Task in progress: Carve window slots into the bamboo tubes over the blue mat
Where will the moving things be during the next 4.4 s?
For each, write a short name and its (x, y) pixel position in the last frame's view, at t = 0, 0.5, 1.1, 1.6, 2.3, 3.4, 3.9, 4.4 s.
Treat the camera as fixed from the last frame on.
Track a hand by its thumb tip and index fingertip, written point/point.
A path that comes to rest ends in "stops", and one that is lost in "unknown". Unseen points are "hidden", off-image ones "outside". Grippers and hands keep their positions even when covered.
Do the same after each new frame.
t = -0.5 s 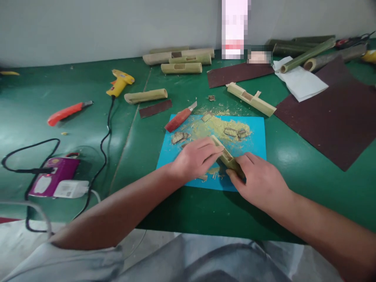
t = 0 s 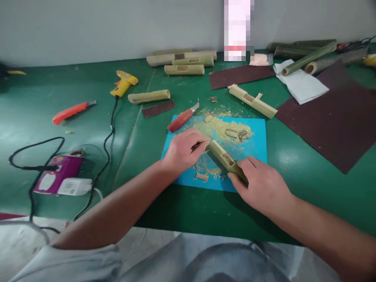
small folded piece of dark sandpaper: (197, 145) (199, 143) (201, 141) (206, 148) (197, 139) (196, 139) (203, 143) (203, 144)
left hand: (206, 138)/(208, 142) (219, 148)/(218, 154) (214, 144)/(215, 148) (214, 147)/(220, 145) (207, 136)/(211, 137) (207, 137)/(207, 137) (211, 140)/(215, 138) (212, 145)/(213, 142)

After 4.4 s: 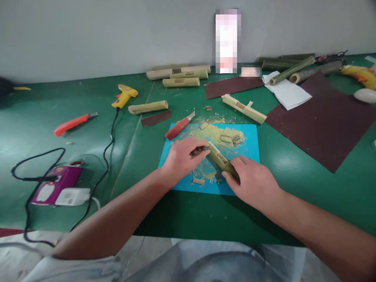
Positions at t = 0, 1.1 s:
small folded piece of dark sandpaper: (199, 150) (202, 158)
left hand: (208, 151)/(209, 148) (212, 152)/(212, 159)

